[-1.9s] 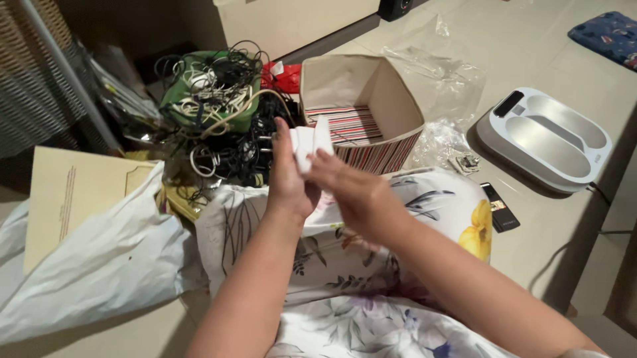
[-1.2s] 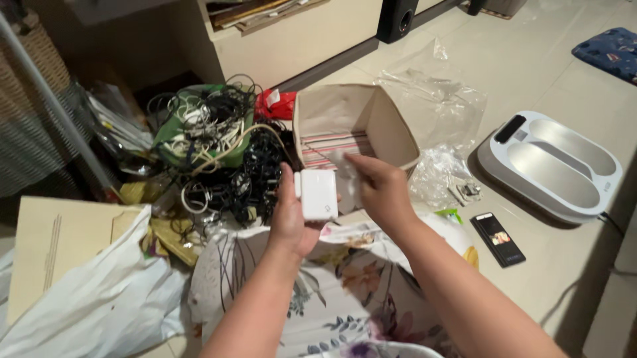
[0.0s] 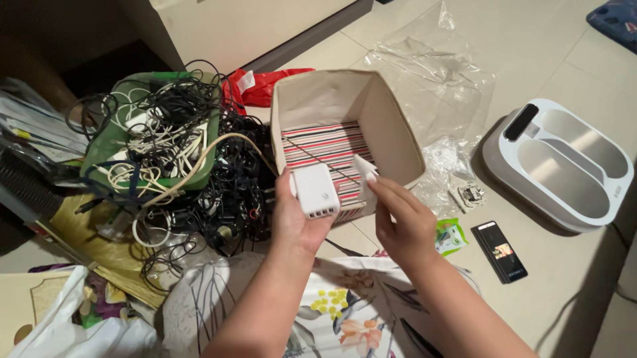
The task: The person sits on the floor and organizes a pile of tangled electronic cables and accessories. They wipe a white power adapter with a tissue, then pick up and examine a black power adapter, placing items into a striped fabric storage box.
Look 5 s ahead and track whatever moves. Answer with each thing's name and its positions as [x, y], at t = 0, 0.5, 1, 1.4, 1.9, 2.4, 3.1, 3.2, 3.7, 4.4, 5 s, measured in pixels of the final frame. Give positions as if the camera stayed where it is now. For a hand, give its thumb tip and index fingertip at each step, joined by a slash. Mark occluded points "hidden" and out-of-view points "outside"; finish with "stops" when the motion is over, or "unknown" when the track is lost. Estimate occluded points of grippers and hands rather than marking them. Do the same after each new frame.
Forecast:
white power adapter: [315, 190] [321, 195] [310, 192] [302, 191] [317, 206] [308, 221] [299, 183] [305, 181] [308, 160] [336, 191] [340, 192]
white tissue: [366, 174] [334, 148] [329, 179] [319, 184] [329, 189] [325, 182] [296, 152] [299, 144] [337, 177] [338, 153] [387, 155]
left hand: [287, 171]/[311, 162] [290, 171]/[321, 169] [288, 180]/[317, 169] [342, 212]/[318, 180] [333, 219]/[308, 180] [290, 199]/[318, 181] [285, 170]/[299, 144] [289, 167]/[298, 135] [279, 148]/[294, 122] [330, 168]/[314, 137] [299, 161]/[343, 171]
right hand: [376, 201]/[364, 185] [348, 189]/[335, 165] [345, 204]/[331, 190] [347, 219]/[328, 187] [340, 224]/[340, 192] [323, 242]/[305, 200] [307, 205]/[300, 154] [306, 198]/[310, 141] [335, 182]/[337, 171] [350, 181]/[342, 161] [393, 183]/[382, 174]

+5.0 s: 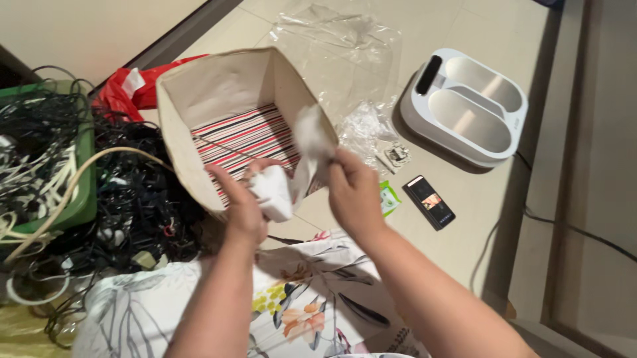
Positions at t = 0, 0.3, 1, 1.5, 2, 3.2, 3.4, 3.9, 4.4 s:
white power adapter: [272, 193] [268, 193] [263, 194] [257, 190] [267, 158] [232, 123] [233, 131] stops
white tissue: [312, 142] [271, 182] [308, 166] [298, 205] [299, 179] [261, 147] [263, 145] [282, 165] [296, 181]
striped fabric storage box: [244, 129] [244, 129] [244, 129] [244, 129] [244, 129] [268, 144] [270, 143] [292, 145] [292, 145]
left hand: [214, 168]/[272, 167] [225, 162]/[279, 156] [277, 216]/[245, 166] [275, 208]/[239, 170] [283, 203]/[241, 153] [276, 222]/[274, 223] [279, 217]/[276, 217] [245, 189]/[238, 175] [78, 137]/[54, 94]
right hand: [325, 172]/[311, 165] [279, 214]/[270, 177] [307, 178]/[312, 163] [317, 194]/[304, 189] [273, 167]/[287, 160] [236, 135]/[253, 120] [243, 136]/[260, 121] [264, 145]/[270, 145] [281, 166]/[283, 166]

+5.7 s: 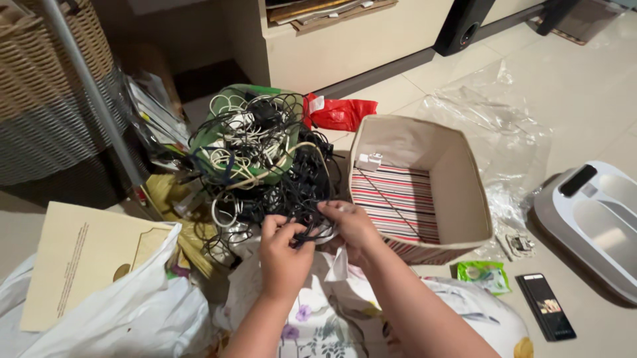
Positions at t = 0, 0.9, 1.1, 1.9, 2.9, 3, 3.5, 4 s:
white tissue: [336, 257] [344, 248] [343, 249] [338, 252] [393, 198] [386, 218] [379, 230] [373, 242]
black power adapter with cord: hidden hidden hidden hidden [357, 200] [349, 219] [385, 247] [347, 280]
left hand: [309, 235]/[303, 228] [295, 223]/[291, 211] [328, 218]/[325, 222] [227, 212]/[238, 218] [290, 174]/[294, 184] [310, 178]/[311, 194] [376, 228]/[371, 236] [362, 236]/[375, 267]
right hand: [322, 204]/[319, 211] [333, 219]/[332, 233] [321, 242]/[323, 239] [330, 208]/[325, 212] [379, 142]/[370, 156] [370, 165]/[363, 180] [328, 289]/[324, 286] [360, 209]/[348, 206]

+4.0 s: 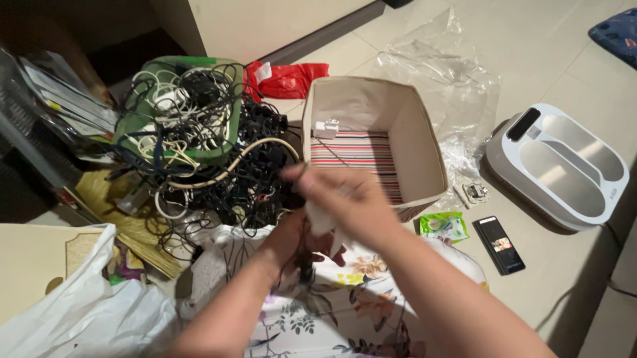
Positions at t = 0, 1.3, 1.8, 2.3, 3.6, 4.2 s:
white tissue: [323, 219] hidden [360, 214] [373, 225] [401, 205] [396, 224]
black power adapter with cord: [304, 261] [331, 182] [342, 173] [345, 182] [383, 159] [369, 188]
left hand: [318, 210]/[335, 240] [317, 166]/[323, 134] [326, 181]/[329, 143] [320, 189]/[323, 157] [370, 186]/[373, 195] [330, 156]/[329, 170]
right hand: [306, 184]/[293, 182] [336, 206]/[355, 168] [355, 181]/[349, 183] [364, 179]/[347, 183] [405, 155]/[388, 156] [382, 179]/[369, 179]

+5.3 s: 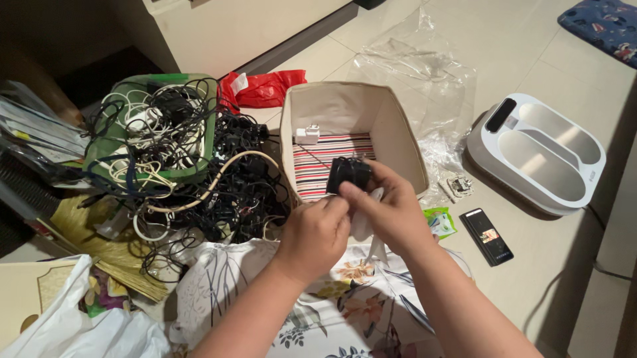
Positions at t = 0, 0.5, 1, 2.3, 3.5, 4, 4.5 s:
white tissue: [365, 225] [393, 244] [364, 223] [358, 210] [356, 254] [365, 241] [375, 227]
black power adapter with cord: [348, 176] [356, 210] [363, 174] [363, 161] [337, 210] [333, 207] [360, 183]
left hand: [349, 212]/[344, 212] [312, 179]/[300, 195] [351, 189]/[351, 195] [351, 159]/[343, 170] [316, 150]/[322, 163] [327, 142]/[329, 159] [352, 206]/[350, 213]
right hand: [356, 181]/[349, 167] [363, 207]/[351, 197] [359, 174]/[358, 158] [350, 168]/[360, 152] [327, 224]/[329, 200] [328, 227]/[340, 179] [368, 189]/[359, 156]

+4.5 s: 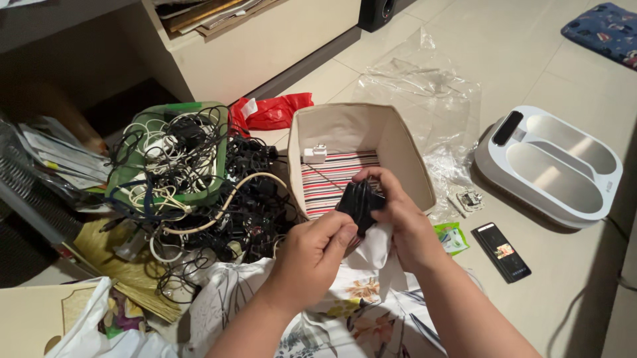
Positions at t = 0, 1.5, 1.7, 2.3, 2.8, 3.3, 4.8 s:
white tissue: [376, 247] [368, 256] [373, 254] [385, 248] [367, 243] [395, 226] [416, 214]
black power adapter with cord: [360, 204] [358, 205] [362, 203] [367, 196] [356, 193] [375, 185] [405, 163]
left hand: [353, 227]/[351, 234] [349, 218]/[346, 220] [353, 228]/[346, 231] [329, 225]/[323, 236] [341, 171]/[340, 175] [361, 224]/[362, 207] [257, 221]/[256, 189]
right hand: [368, 209]/[359, 177] [350, 221]/[358, 181] [358, 214]/[353, 179] [372, 189]/[360, 181] [346, 209]/[357, 178] [389, 174]/[378, 161] [416, 152]/[397, 150]

